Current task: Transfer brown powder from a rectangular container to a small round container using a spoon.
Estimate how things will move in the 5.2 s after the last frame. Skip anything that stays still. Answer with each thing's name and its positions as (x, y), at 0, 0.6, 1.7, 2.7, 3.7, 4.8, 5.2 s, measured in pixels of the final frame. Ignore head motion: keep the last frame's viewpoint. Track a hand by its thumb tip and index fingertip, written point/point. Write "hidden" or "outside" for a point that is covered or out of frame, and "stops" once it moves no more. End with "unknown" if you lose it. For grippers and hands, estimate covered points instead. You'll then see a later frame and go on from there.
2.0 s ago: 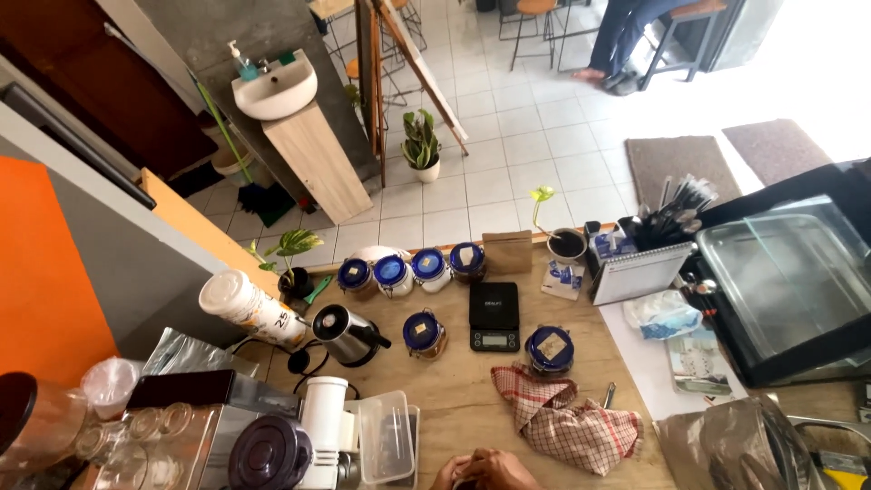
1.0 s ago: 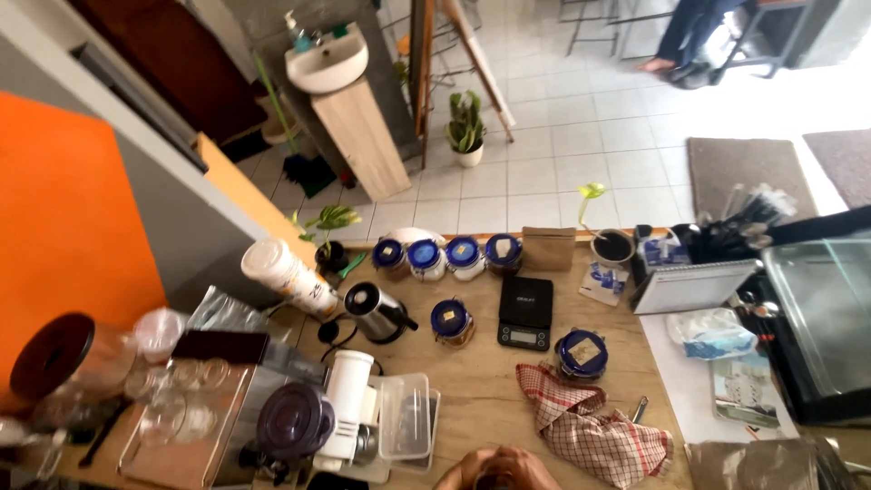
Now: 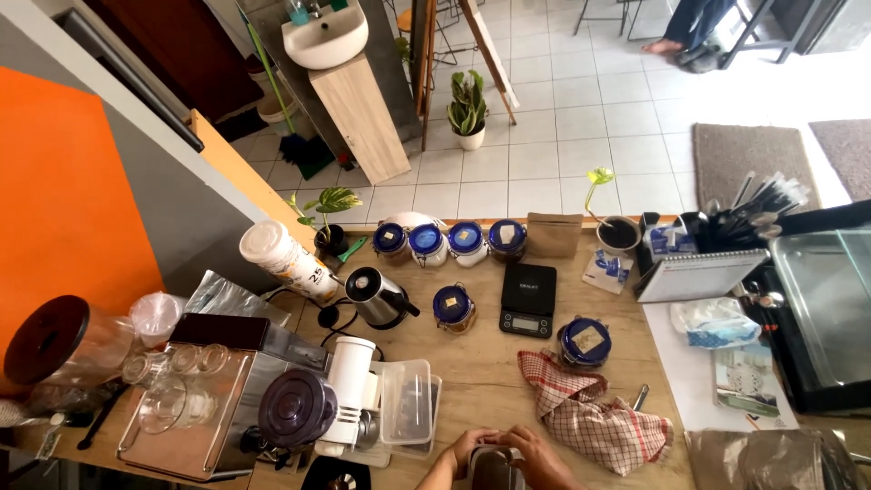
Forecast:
rectangular plastic container of brown powder: (493, 470) (483, 447) (470, 399) (489, 416) stops
clear rectangular plastic lid: (495, 470) (494, 469) (529, 414) hidden hidden hidden hidden
small round glass jar with hinged blue lid: (506, 240) (506, 240) (506, 240) (506, 240) (503, 222) (567, 454) (585, 478)
red and white checkered cloth: (593, 415) (593, 415) (593, 415) (600, 368) (621, 364) (678, 429) (721, 344)
left hand: (494, 429)/(507, 435) (459, 413)/(471, 419) (423, 361)/(446, 360) (492, 339)/(480, 309) (506, 242)/(505, 207) (576, 476)/(555, 415) outside/(591, 450)
right hand: (512, 461)/(498, 444) (525, 457)/(521, 446) (551, 418)/(533, 410) (590, 410)/(596, 389) (597, 404)/(604, 383) (717, 414)/(705, 410) (708, 377)/(724, 364)

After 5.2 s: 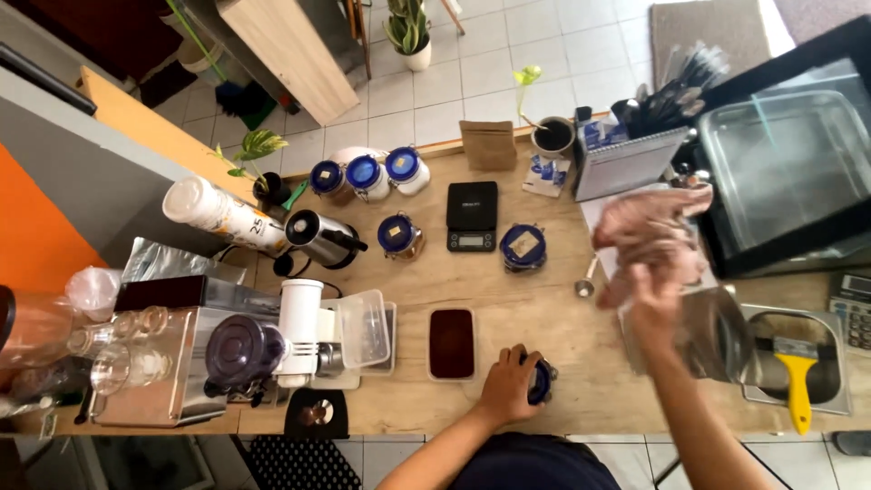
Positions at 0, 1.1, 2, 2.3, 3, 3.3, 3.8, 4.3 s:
rectangular plastic container of brown powder: (452, 343) (452, 343) (452, 343) (452, 343) (446, 342) (437, 342) (455, 331) (482, 297)
small round glass jar with hinged blue lid: (535, 380) (544, 342) (535, 322) stops
metal measuring spoon: (587, 279) (587, 279) (587, 279) (590, 280) (577, 286) (591, 295) (567, 283) (517, 278)
left hand: (540, 399)/(539, 355) (531, 365)/(556, 317) (464, 277)/(466, 292) (431, 285)/(431, 284) (423, 356)/(422, 358) (413, 357)/(411, 351) (434, 356)/(429, 336) (466, 319)/(444, 300)
right hand: (639, 273)/(656, 258) (552, 347)/(566, 341) (579, 305)/(576, 305) (583, 299)/(581, 286) (572, 299)/(574, 290) (593, 293)/(588, 287) (575, 301)/(575, 284) (533, 289)/(526, 281)

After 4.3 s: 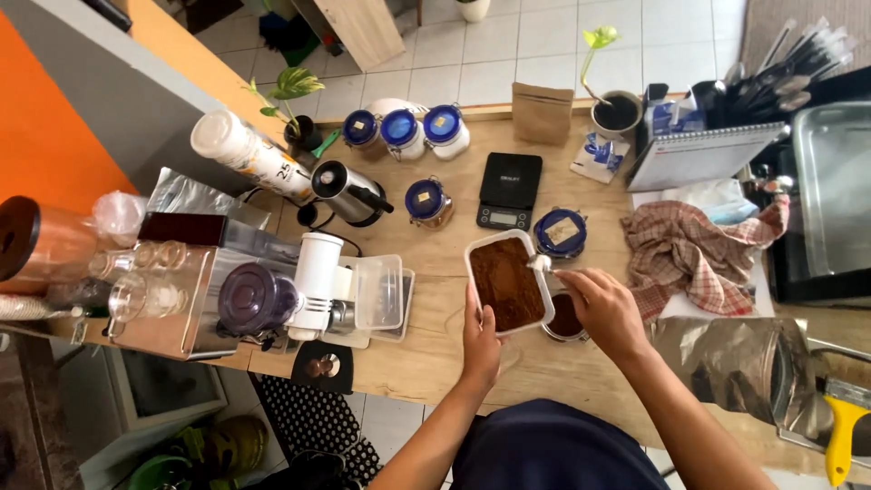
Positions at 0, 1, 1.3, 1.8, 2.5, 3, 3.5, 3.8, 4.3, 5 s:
rectangular plastic container of brown powder: (508, 283) (504, 282) (504, 286) (504, 288) (477, 304) (496, 308) (499, 304) (502, 302) (518, 306) (512, 294)
metal measuring spoon: (547, 267) (529, 277) (522, 289) (523, 290) (574, 300) (572, 317) (562, 323) (568, 328) (538, 284) (532, 295)
left hand: (489, 304)/(468, 281) (482, 306)/(472, 279) (482, 309)/(472, 282) (481, 310)/(473, 283) (457, 322)/(450, 298) (469, 327)/(466, 305) (471, 323)/(468, 302) (474, 324)/(471, 301) (484, 325)/(483, 298) (483, 315)/(480, 288)
right hand: (565, 284)/(558, 275) (542, 302)/(535, 289) (549, 291)/(533, 288) (559, 288)/(542, 284) (602, 305)/(590, 301) (586, 346)/(577, 328) (574, 359)/(563, 341) (581, 361)/(568, 343) (561, 315)/(552, 296) (566, 299)/(550, 291)

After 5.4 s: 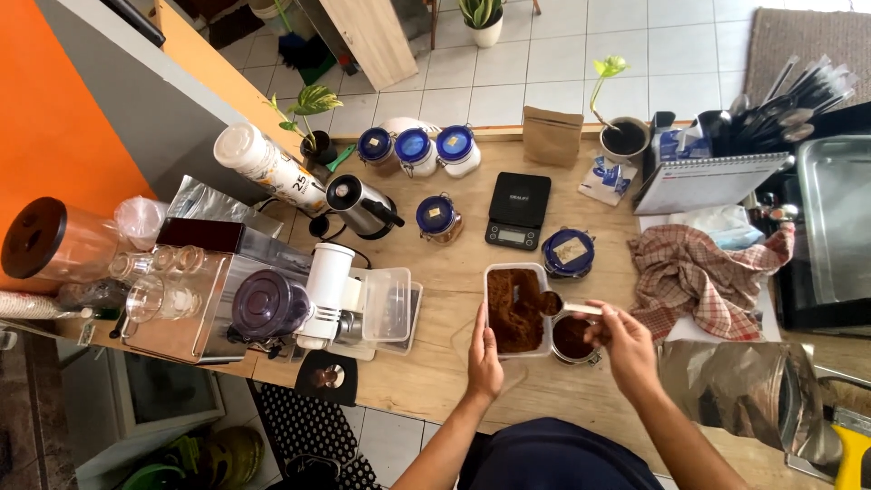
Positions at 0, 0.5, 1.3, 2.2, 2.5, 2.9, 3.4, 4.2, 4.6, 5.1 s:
rectangular plastic container of brown powder: (517, 310) (495, 312) (485, 303) (524, 296) (524, 298) (516, 309) (480, 326) (481, 345) (472, 343) (482, 357)
metal measuring spoon: (565, 306) (588, 344) (584, 335) (539, 315) (537, 315) (558, 313) (588, 338) (579, 349) (600, 344) (635, 354)
left hand: (491, 329)/(486, 301) (468, 334)/(466, 309) (457, 328)/(453, 304) (499, 322)/(491, 296) (497, 322)/(492, 296) (485, 328)/(482, 305) (454, 343)/(454, 323) (456, 359)/(456, 340) (445, 355)/(446, 336) (448, 367)/(457, 346)
right hand: (610, 308)/(592, 300) (603, 346)/(596, 339) (602, 354)/(592, 344) (568, 332)/(559, 320) (570, 325)/(558, 314) (597, 320)/(581, 311) (613, 362)/(603, 351) (591, 392)/(582, 374) (612, 368)/(606, 362) (630, 352)/(630, 348)

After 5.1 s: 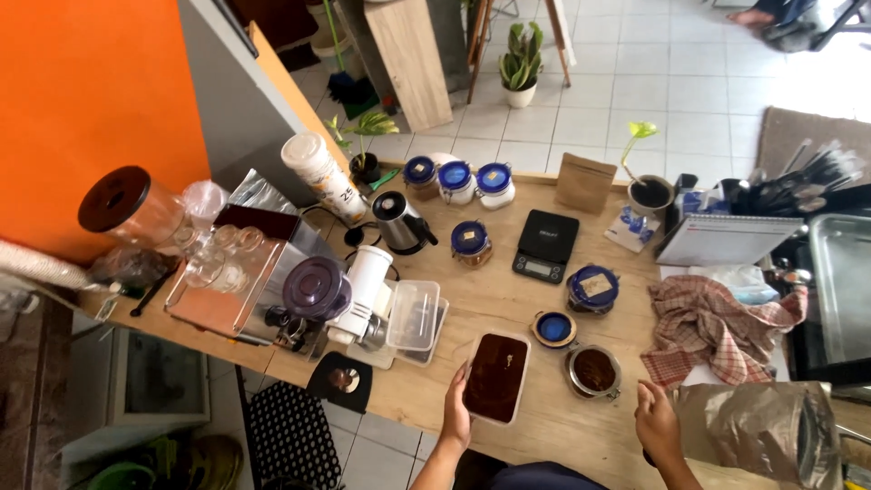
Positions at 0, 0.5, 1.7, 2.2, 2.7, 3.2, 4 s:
rectangular plastic container of brown powder: (495, 377) (480, 379) (501, 317) (504, 302) (504, 306) (476, 307) (479, 309)
metal measuring spoon: (645, 392) (588, 391) (540, 301) (514, 284) (518, 320) (555, 328) (544, 360)
left hand: (461, 382)/(471, 363) (443, 378)/(468, 369) (463, 308)/(478, 287) (471, 293)/(482, 274) (473, 298)/(482, 277) (446, 302)/(457, 281) (446, 300)/(459, 283)
right hand: (640, 389)/(639, 387) (586, 385)/(582, 389) (557, 333)/(553, 314) (531, 310)/(527, 295) (544, 330)/(535, 324) (589, 340)/(576, 331) (552, 391)/(548, 370)

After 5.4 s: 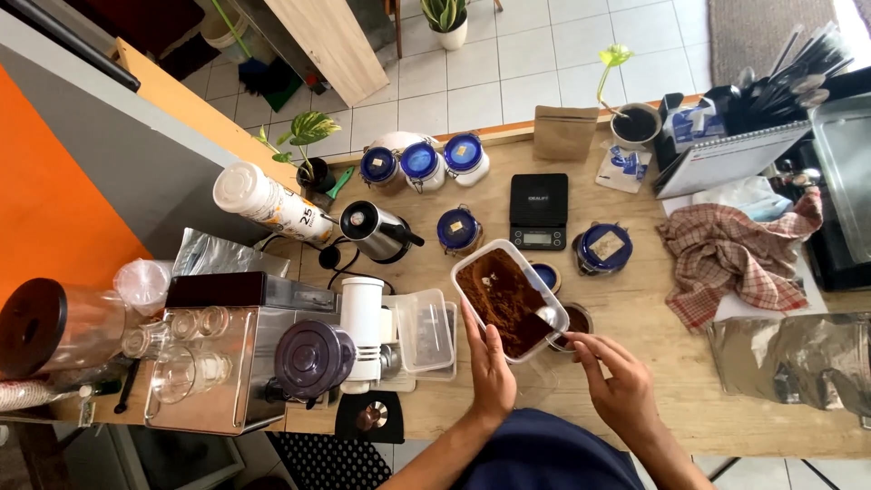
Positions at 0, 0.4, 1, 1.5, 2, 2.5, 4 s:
rectangular plastic container of brown powder: (508, 301) (508, 301) (520, 306) (491, 296) (497, 303) (509, 309) (543, 323)
metal measuring spoon: (551, 320) (534, 340) (555, 324) (588, 311) (578, 338) (568, 335) (576, 292)
left hand: (491, 333)/(465, 300) (494, 332)/(467, 300) (490, 330)/(478, 297) (460, 314)/(454, 285) (464, 319)/(462, 286) (474, 321)/(473, 288) (495, 321)/(505, 293)
right hand: (575, 351)/(567, 337) (567, 351)/(553, 343) (593, 327)/(573, 319) (631, 315)/(611, 310) (593, 357)/(585, 344) (587, 362)/(578, 345) (612, 323)/(604, 308)

